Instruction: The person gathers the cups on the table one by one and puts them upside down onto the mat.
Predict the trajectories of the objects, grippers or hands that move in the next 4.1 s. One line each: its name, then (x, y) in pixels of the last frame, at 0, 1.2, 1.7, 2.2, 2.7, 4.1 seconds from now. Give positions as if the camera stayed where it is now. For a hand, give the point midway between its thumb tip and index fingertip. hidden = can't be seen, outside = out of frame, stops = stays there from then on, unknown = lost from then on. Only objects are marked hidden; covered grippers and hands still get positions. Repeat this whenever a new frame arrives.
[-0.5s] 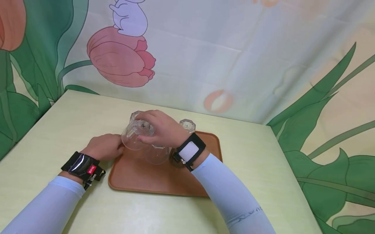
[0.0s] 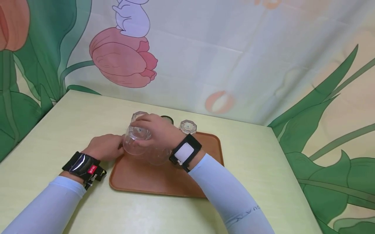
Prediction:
left hand: (130, 144) (130, 143) (129, 144) (129, 144) (129, 145) (127, 123)
right hand: (135, 133) (131, 134) (132, 135) (133, 139) (134, 139) (149, 134)

